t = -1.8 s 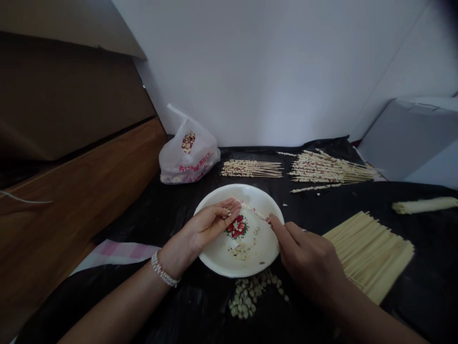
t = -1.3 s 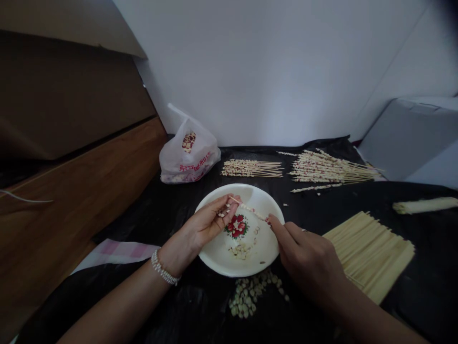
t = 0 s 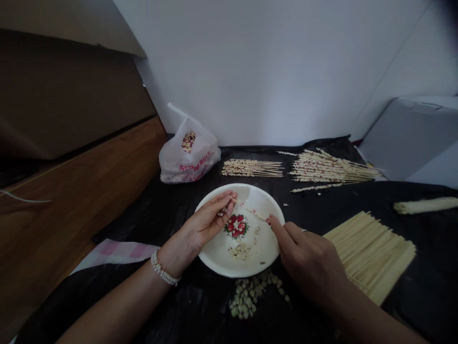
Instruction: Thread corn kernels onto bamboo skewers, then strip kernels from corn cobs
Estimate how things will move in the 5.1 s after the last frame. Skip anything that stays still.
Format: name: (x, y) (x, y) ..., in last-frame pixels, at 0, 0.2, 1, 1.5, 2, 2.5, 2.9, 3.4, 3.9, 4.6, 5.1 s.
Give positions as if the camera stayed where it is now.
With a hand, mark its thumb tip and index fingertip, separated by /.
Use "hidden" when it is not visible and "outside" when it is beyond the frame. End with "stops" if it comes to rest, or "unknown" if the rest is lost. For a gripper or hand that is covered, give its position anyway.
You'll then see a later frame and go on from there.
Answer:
left hand: (229, 199)/(230, 190) (230, 199)/(230, 189) (229, 199)/(231, 192) (229, 198)/(232, 192) (230, 199)/(232, 192) (230, 198)/(232, 193) (227, 198)/(230, 192) (228, 196)/(231, 194) (236, 203)/(237, 198) (234, 211)/(235, 195) (231, 200)/(232, 193)

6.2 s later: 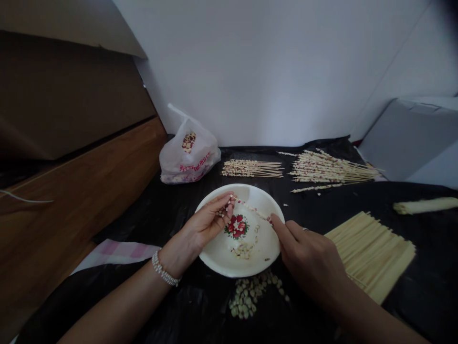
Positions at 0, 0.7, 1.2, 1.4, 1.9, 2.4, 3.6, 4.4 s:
left hand: (230, 199)/(231, 193) (229, 200)/(229, 193) (230, 199)/(230, 192) (231, 200)/(230, 193) (230, 199)/(231, 193) (233, 201)/(234, 195) (232, 211)/(233, 195) (230, 200)/(230, 191)

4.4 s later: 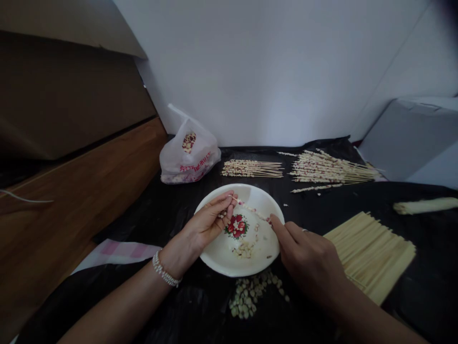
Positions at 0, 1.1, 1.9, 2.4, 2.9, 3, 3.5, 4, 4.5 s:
left hand: (230, 200)/(230, 191) (230, 202)/(233, 194) (231, 201)/(232, 194) (230, 198)/(231, 194) (231, 199)/(230, 194) (231, 198)/(231, 195) (235, 200)/(236, 199) (231, 208)/(232, 195) (229, 200)/(231, 194)

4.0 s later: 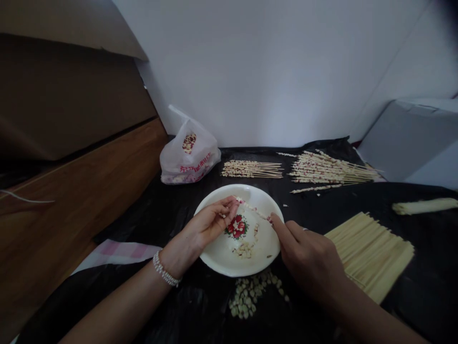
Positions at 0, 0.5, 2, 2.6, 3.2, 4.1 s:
left hand: (231, 208)/(232, 195) (229, 201)/(231, 194) (230, 199)/(231, 194) (232, 200)/(233, 195) (230, 199)/(231, 195) (230, 205)/(233, 196)

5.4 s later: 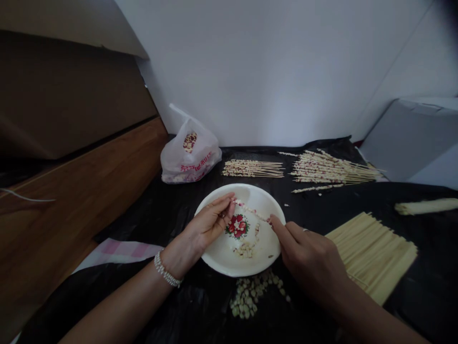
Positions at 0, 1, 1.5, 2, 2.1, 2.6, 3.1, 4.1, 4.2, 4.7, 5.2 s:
bamboo skewer threaded with corn kernels: (264, 219) (265, 219) (264, 219) (265, 219) (265, 219) (265, 219) (266, 219) (264, 217) (264, 217) (253, 199) (242, 208)
left hand: (230, 200)/(232, 193) (229, 197)/(231, 193) (230, 199)/(231, 193) (231, 200)/(230, 194) (231, 200)/(230, 194) (230, 198)/(233, 195) (234, 199)/(236, 196) (230, 198)/(231, 194) (230, 198)/(232, 195) (229, 193)/(234, 193) (237, 198)/(239, 199)
right hand: (287, 235)/(271, 218) (287, 235)/(271, 218) (287, 234)/(271, 217) (286, 234)/(273, 217) (287, 235)/(273, 218) (287, 235)/(273, 218) (286, 234)/(273, 218) (290, 233)/(276, 227) (288, 232)/(276, 226) (284, 228)/(274, 223) (271, 233)/(270, 252)

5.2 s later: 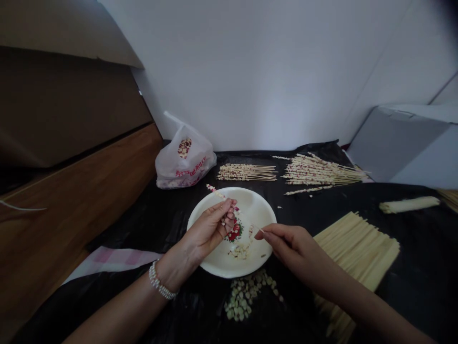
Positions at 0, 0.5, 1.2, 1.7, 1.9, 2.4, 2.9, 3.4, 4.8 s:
bamboo skewer threaded with corn kernels: (235, 211) (235, 211) (233, 215) (240, 208) (242, 207) (243, 208) (243, 206) (242, 205) (253, 203)
handful of corn kernels: (224, 223) (228, 227) (213, 206) hidden hidden hidden hidden (231, 189) (234, 193)
left hand: (231, 202)/(233, 202) (238, 209)/(240, 210) (200, 187)/(217, 187) (223, 169)/(225, 175) (225, 167)/(227, 176) (225, 170)/(226, 178) (230, 172)/(228, 177) (225, 171)/(226, 174) (232, 180)/(233, 177)
right hand: (263, 234)/(262, 253) (263, 236)/(262, 254) (258, 241)/(259, 260) (257, 240)/(254, 257) (258, 241)/(259, 261) (259, 242)/(255, 259) (259, 239)/(254, 254) (260, 237)/(253, 252) (271, 227)/(270, 236)

